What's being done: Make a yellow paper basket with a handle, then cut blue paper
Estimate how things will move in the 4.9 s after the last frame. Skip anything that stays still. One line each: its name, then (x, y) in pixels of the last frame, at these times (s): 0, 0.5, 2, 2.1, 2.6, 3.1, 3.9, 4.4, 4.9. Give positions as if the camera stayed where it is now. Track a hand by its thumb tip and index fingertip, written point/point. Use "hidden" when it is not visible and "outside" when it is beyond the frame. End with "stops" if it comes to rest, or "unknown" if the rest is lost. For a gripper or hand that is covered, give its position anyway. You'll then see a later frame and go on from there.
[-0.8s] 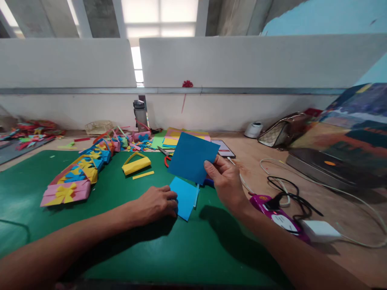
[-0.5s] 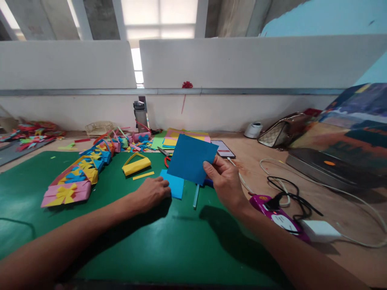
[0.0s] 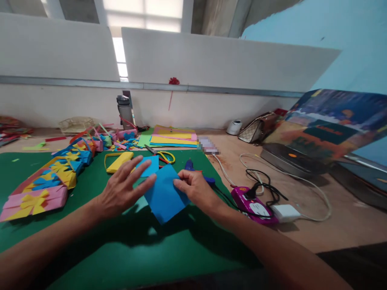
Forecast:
larger blue paper square: (166, 193) (161, 200) (164, 201) stops
blue hot glue gun: (192, 170) (189, 172) (190, 161) stops
left hand: (144, 186)/(156, 177) (148, 196)/(157, 192) (157, 212)/(160, 208) (152, 210)/(156, 205) (150, 214)/(156, 212) (152, 212)/(154, 215) (153, 210)/(153, 216) (152, 201)/(152, 188) (154, 207)/(159, 190)
right hand: (171, 180)/(180, 185) (197, 179)/(195, 177) (169, 216)/(171, 221) (177, 210)/(177, 220) (183, 209)/(182, 222) (180, 204)/(179, 211) (175, 207)/(180, 212) (177, 196)/(183, 204) (175, 198)/(178, 204)

